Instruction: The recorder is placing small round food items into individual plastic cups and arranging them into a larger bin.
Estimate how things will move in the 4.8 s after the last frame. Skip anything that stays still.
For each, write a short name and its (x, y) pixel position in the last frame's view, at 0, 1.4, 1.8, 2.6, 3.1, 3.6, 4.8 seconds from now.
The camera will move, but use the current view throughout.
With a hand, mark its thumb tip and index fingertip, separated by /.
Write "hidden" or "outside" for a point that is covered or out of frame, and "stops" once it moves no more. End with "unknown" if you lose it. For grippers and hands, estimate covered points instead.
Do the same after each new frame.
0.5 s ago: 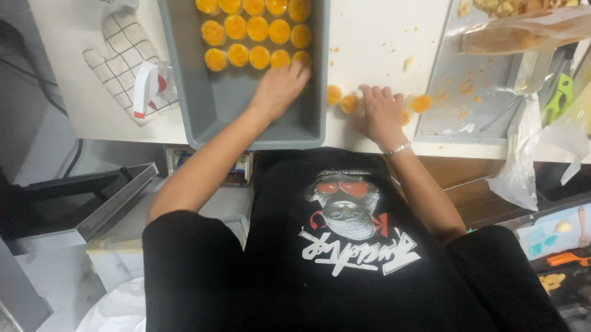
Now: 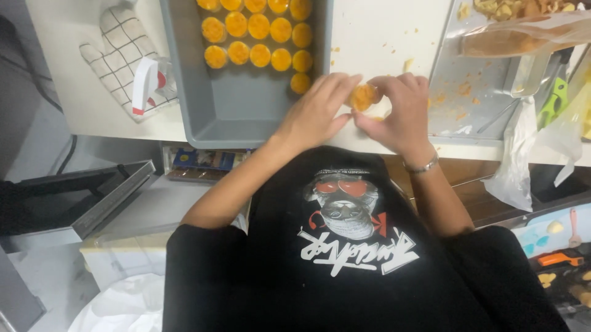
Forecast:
round yellow pastry in cup: (364, 96) hidden (279, 87) stops
round yellow pastry in cup: hidden (321, 84) (257, 86) stops
round yellow pastry in cup: hidden (378, 126) (371, 118) (359, 103) (289, 92) (238, 85) (238, 85)
round yellow pastry in cup: (417, 106) (417, 106) (417, 106) (417, 106) (415, 109) (408, 94) hidden
left hand: (344, 116)/(354, 78) (322, 106)/(319, 64) (252, 93)/(255, 73) (356, 119)/(359, 78) (228, 98)/(224, 72) (273, 105)/(266, 75) (220, 75)/(220, 73)
right hand: (357, 110)/(370, 87) (351, 128)/(370, 85) (373, 136)/(368, 117) (380, 116)/(407, 71) (417, 119)/(411, 100) (402, 107)/(413, 86) (386, 128)/(393, 110)

